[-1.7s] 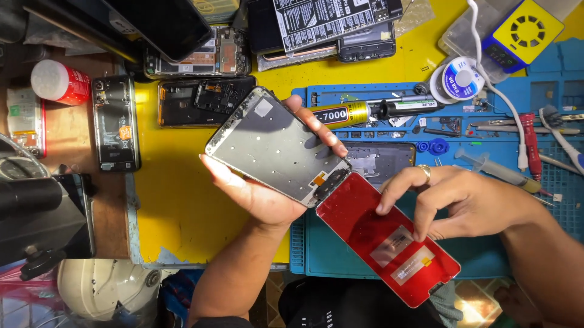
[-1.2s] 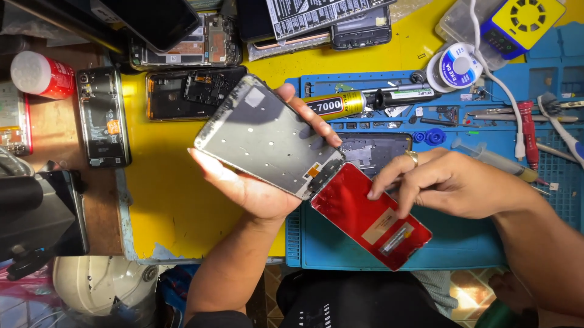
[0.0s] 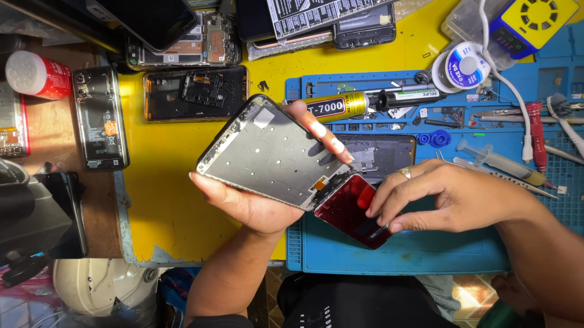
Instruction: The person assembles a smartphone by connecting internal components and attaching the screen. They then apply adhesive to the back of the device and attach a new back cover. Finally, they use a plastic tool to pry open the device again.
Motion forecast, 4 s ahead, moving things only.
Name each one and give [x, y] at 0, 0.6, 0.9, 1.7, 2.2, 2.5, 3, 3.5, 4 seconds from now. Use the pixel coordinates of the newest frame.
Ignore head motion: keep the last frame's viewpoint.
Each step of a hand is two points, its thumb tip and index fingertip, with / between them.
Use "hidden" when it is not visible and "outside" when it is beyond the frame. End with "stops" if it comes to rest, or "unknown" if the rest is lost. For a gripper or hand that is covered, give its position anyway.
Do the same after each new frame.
opened smartphone with cracked screen: [294, 166] [303, 165] [333, 172] [366, 158] [352, 159] [338, 160] [369, 164] [375, 149] [380, 143]
left hand: [196, 183]/[303, 119] [198, 152]/[298, 94] [237, 143]/[329, 95] [318, 149]/[388, 125] [299, 130]/[357, 111] [275, 139]/[324, 117] [320, 193]/[370, 150] [356, 156]/[360, 149] [369, 154]/[362, 160]
right hand: [392, 233]/[379, 229] [433, 236]/[406, 236] [458, 216]/[432, 199] [382, 180]/[399, 141] [392, 173]/[405, 141] [391, 181]/[386, 163] [376, 186]/[380, 182] [391, 170]/[398, 167] [395, 167]/[386, 158]

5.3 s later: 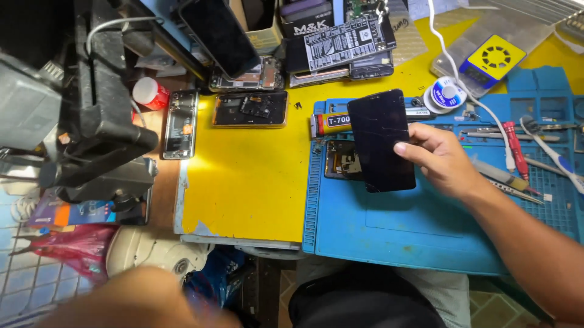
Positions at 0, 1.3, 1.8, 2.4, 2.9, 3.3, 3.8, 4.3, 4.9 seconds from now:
opened smartphone with cracked screen: [381, 140] [397, 129] [393, 123] [382, 128] [380, 128] [381, 126] [373, 126] [348, 136] [358, 143]
black smartphone with clock lock screen: [219, 36] [217, 29] [233, 41] stops
left hand: [279, 265]/[259, 287] [231, 43]/[190, 37] [364, 134]/[373, 132] [361, 139]/[368, 135] [352, 136]/[365, 141] [354, 135]/[367, 140] [353, 126]/[366, 126] [319, 126]/[393, 135] [330, 126]/[396, 140]
right hand: [399, 147]/[392, 146] [411, 135]/[402, 130] [408, 134]/[394, 118] [408, 132]/[390, 128] [415, 133]/[394, 135] [415, 129]/[391, 134] [412, 141]/[386, 136] [414, 136]/[398, 130] [408, 143]/[400, 136]

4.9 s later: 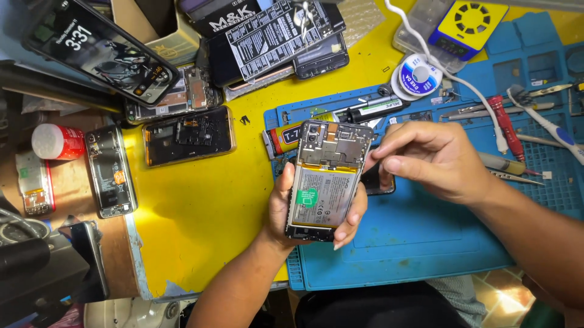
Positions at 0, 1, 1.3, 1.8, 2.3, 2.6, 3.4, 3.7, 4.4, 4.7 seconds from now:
opened smartphone with cracked screen: [328, 180] [287, 146] [293, 149] [296, 151] [301, 153] [301, 154] [290, 153] [327, 148] [317, 143] [298, 139]
white charging cable: [442, 67] [442, 67] [442, 67] [442, 67] [442, 67] [442, 67] [442, 67] [442, 67] [396, 99] [360, 81]
left hand: [288, 168]/[374, 164] [248, 142]/[305, 117] [254, 142]/[312, 118] [257, 148]/[323, 127] [261, 149]/[331, 131] [263, 150]/[330, 132] [281, 161]/[312, 111] [325, 168]/[324, 144] [319, 154]/[321, 131] [302, 150]/[301, 124]
right hand: [389, 166]/[377, 157] [403, 155]/[392, 144] [398, 156]/[388, 145] [384, 164]/[376, 158] [370, 176]/[365, 173] [366, 179]/[359, 177] [514, 61]/[506, 79] [513, 124]/[514, 125] [492, 169]/[511, 157] [371, 191]/[349, 177]

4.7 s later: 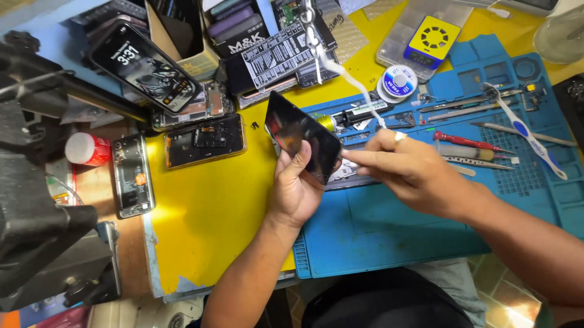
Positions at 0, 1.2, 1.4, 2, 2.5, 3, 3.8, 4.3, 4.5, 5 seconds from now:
opened smartphone with cracked screen: [303, 137] [278, 138] [284, 136] [282, 137] [284, 136] [281, 136] [288, 138] stops
white charging cable: [351, 81] [390, 66] [390, 62] [392, 64] [380, 57] [371, 48] [365, 42] [363, 46] stops
left hand: [307, 145]/[305, 126] [297, 143]/[273, 123] [296, 141]/[279, 121] [297, 140]/[278, 120] [306, 147]/[281, 129] [302, 143]/[292, 132] [321, 153]/[321, 143] stops
right hand: [366, 173]/[346, 158] [343, 155]/[335, 150] [343, 154]/[336, 151] [345, 155]/[338, 150] [343, 153]/[337, 152] [343, 159]/[339, 145] [349, 157]/[347, 142] [347, 153]/[346, 143] stops

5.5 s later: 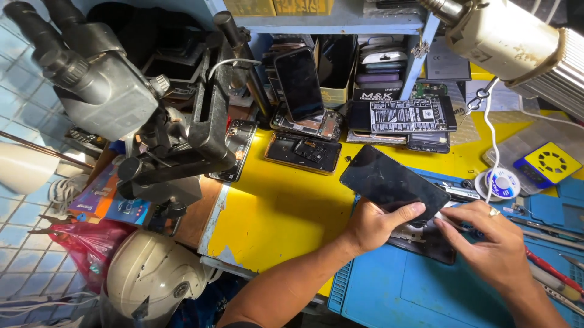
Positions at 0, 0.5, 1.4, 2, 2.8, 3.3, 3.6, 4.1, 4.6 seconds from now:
white charging cable: [494, 140] [493, 140] [498, 149] [499, 149] [504, 151] [499, 144] stops

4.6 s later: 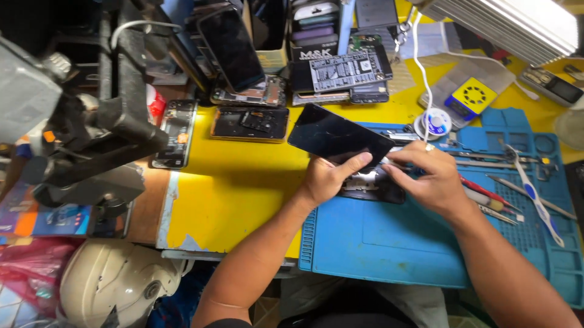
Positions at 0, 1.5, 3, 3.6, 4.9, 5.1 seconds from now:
opened smartphone with cracked screen: [340, 137] [345, 138] [383, 130] [379, 133] [369, 141] [367, 142]
white charging cable: [426, 84] [426, 82] [441, 86] [440, 84] stops
black smartphone with clock lock screen: [232, 49] [232, 49] [229, 45] [222, 25] [230, 49] [230, 49]
left hand: [371, 156]/[368, 144] [374, 158]/[374, 151] [251, 62]/[193, 56] [247, 33]/[187, 20] [385, 169]/[390, 155] [383, 166]/[388, 157]
right hand: [386, 165]/[387, 158] [386, 167]/[390, 166] [406, 153]/[399, 145] [404, 156]/[397, 147] [397, 166]/[392, 158] [396, 166]/[397, 155]

